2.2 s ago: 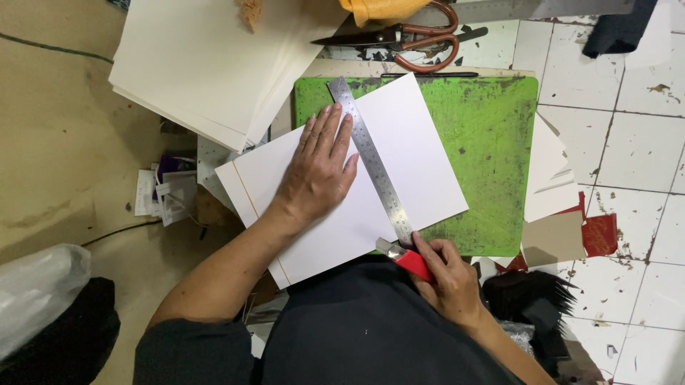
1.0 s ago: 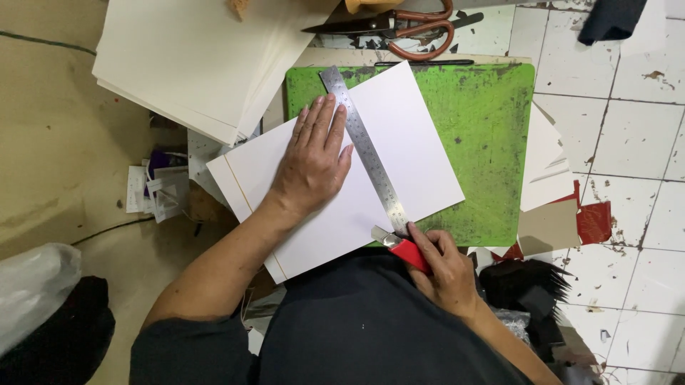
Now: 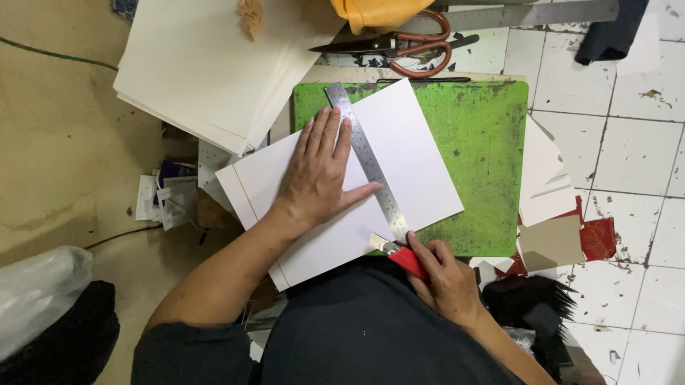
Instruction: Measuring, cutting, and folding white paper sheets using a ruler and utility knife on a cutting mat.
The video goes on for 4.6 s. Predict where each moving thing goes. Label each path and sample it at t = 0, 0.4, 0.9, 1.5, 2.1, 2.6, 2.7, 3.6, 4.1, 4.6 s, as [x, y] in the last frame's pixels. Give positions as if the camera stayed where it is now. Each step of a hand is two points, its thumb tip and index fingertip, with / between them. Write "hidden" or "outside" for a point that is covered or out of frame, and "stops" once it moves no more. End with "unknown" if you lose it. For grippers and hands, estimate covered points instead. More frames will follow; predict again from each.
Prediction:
red utility knife: [406, 260] [434, 212] [373, 134] [365, 126] [409, 220] [433, 262] [443, 262] [407, 187] [403, 247] [413, 177]
left hand: [381, 188]/[346, 119] [389, 195]/[356, 126] [374, 201]/[354, 132] [382, 205]/[354, 131] [387, 206]/[355, 134] stops
right hand: [409, 271]/[413, 235] [432, 236]/[432, 196] [388, 169]/[379, 130] [383, 168]/[370, 125] [429, 271]/[414, 221] [473, 336]/[444, 270] [480, 327]/[455, 264] [394, 207]/[401, 172] [407, 252]/[405, 229] [420, 208]/[418, 172]

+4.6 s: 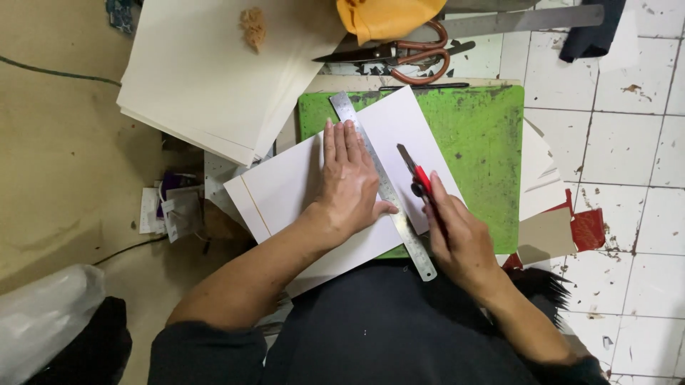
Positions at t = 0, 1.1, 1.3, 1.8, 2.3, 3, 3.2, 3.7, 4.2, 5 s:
red utility knife: [423, 182] [417, 227] [430, 252] [456, 239] [373, 129] [415, 223] [431, 255] [432, 189] [388, 146] [386, 165]
left hand: [398, 210]/[360, 138] [398, 209]/[361, 135] [398, 209]/[361, 133] [399, 210]/[362, 133] [373, 196]/[359, 137] [398, 208]/[361, 134] [397, 209]/[362, 133] [397, 210]/[360, 137] [386, 204]/[360, 138] [383, 200]/[360, 136]
right hand: [430, 211]/[428, 177] [438, 274]/[424, 226] [454, 305]/[438, 257] [485, 301]/[464, 241] [394, 167]/[377, 128] [439, 274]/[421, 223] [457, 311]/[440, 260] [451, 237]/[442, 192] [405, 185]/[398, 140] [400, 214]/[391, 165]

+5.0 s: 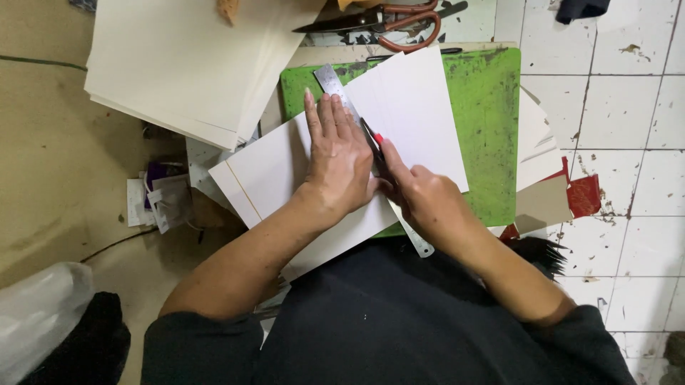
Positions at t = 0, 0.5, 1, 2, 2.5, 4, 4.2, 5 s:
red utility knife: [378, 142] [429, 235] [420, 173] [374, 136] [428, 237] [406, 197] [426, 232] [356, 104]
left hand: [377, 179]/[349, 113] [394, 188]/[349, 111] [393, 188]/[350, 115] [377, 181]/[348, 114] [393, 188]/[348, 112] [388, 189]/[346, 117] [393, 189]/[348, 113] [381, 186]/[346, 114]
right hand: [395, 193]/[383, 142] [455, 286]/[439, 241] [448, 226]/[429, 174] [391, 178]/[380, 135] [458, 291]/[439, 242] [433, 246]/[412, 199] [453, 288]/[435, 237] [383, 143]/[364, 105]

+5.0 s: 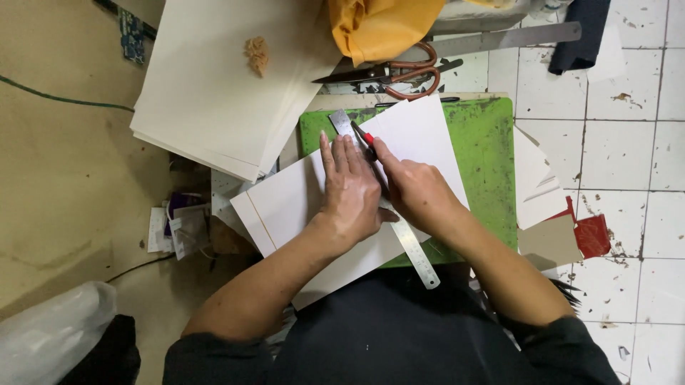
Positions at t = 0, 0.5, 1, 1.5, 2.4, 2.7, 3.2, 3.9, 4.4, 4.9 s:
red utility knife: [368, 141] [423, 227] [375, 148] [427, 196] [454, 146] [454, 146] [459, 179] outside [563, 258] [516, 268]
short steel ruler: [385, 200] [388, 199] [390, 209] [391, 200] [394, 205] [396, 206] [403, 200] [401, 202] [408, 205] [423, 203]
stack of white paper sheets: [312, 220] [312, 220] [312, 220] [312, 220] [312, 220] [312, 220] [312, 220] [312, 220] [312, 220] [337, 222]
bunch of white paper offcut strips: [421, 155] [421, 155] [421, 155] [421, 155] [416, 172] [418, 171] [458, 151] outside hidden hidden
left hand: [390, 216]/[359, 150] [397, 220]/[360, 152] [382, 215]/[359, 152] [395, 220]/[362, 153] [405, 225]/[362, 154] [406, 225]/[362, 154] [400, 221]/[364, 154] [395, 219]/[358, 145] [400, 214]/[368, 154] [352, 188]/[323, 148]
right hand: [393, 176]/[375, 143] [447, 269]/[427, 227] [393, 190]/[379, 144] [426, 216]/[426, 179] [436, 178]/[445, 166] [434, 178]/[445, 165] [474, 210]/[480, 185] [683, 268]/outside [531, 263]/[544, 267] [473, 274]/[487, 280]

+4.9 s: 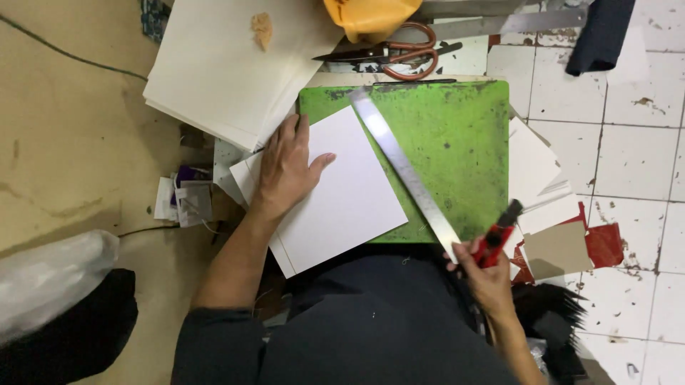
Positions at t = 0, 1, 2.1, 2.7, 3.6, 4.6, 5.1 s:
red utility knife: [496, 237] [439, 133] [456, 150] stops
short steel ruler: [407, 174] [449, 138] stops
stack of white paper sheets: [321, 192] [305, 184] [319, 196] [323, 196] [335, 160] [331, 160] [331, 151]
left hand: [335, 158]/[306, 118] [298, 134]/[286, 128] [317, 152]/[304, 145] [330, 153]/[312, 136] [264, 157]/[262, 141] [256, 162]/[255, 152] [256, 164]/[255, 154]
right hand: [455, 244]/[469, 251] [427, 163]/[435, 144] [371, 166]/[376, 119] [388, 164]/[393, 136] [415, 136]/[406, 122] [411, 176]/[400, 153] [399, 208]/[392, 178]

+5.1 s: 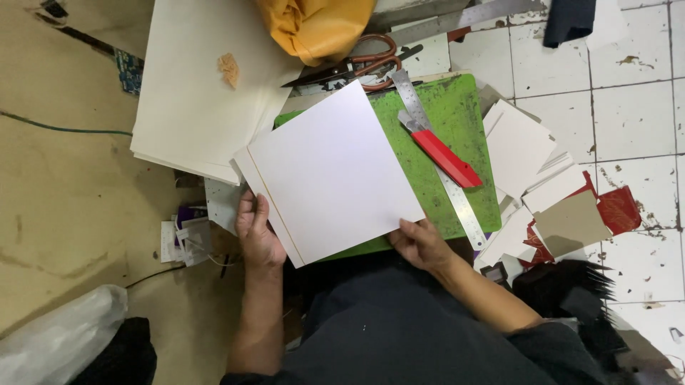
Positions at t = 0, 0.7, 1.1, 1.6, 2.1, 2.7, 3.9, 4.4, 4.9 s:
stack of white paper sheets: [329, 174] [337, 184] [339, 192] [375, 182] [435, 162] [425, 177] [646, 159] [578, 151] [524, 144]
orange rubber band: [275, 205] [275, 205] [286, 240] [304, 235] hidden hidden hidden hidden hidden
left hand: [259, 195]/[258, 186] [256, 208]/[262, 205] [273, 223]/[269, 213] [281, 198]/[282, 191] [318, 187]/[321, 182] [393, 164]/[365, 123] [315, 144]/[317, 149] stops
right hand: [401, 221]/[391, 192] [374, 228]/[374, 217] [375, 232]/[376, 224] [414, 217]/[421, 196] [462, 210]/[479, 189] [442, 213]/[455, 194] [669, 210]/[663, 209] [622, 164]/[618, 158] [575, 166]/[576, 167]

